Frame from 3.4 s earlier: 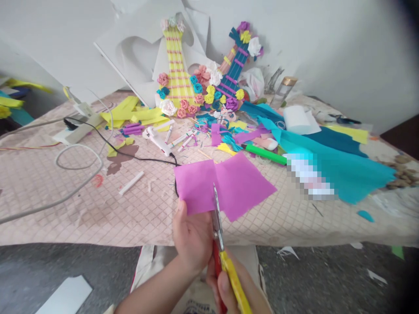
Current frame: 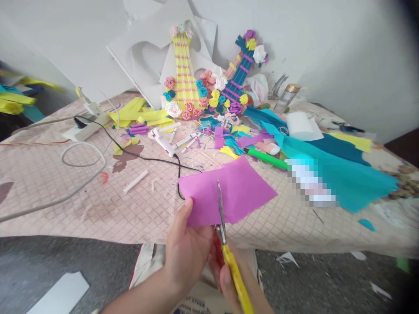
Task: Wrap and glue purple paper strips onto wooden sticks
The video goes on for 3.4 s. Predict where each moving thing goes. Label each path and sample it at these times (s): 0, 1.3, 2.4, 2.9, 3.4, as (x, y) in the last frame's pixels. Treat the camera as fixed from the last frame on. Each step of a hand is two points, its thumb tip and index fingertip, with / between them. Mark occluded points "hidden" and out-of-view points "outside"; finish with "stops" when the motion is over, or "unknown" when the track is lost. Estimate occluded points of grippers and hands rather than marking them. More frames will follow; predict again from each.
right hand: (218, 267)/(205, 254) (221, 263)/(214, 264) (224, 266)/(217, 270) (225, 261)/(216, 264) (228, 263)/(219, 268)

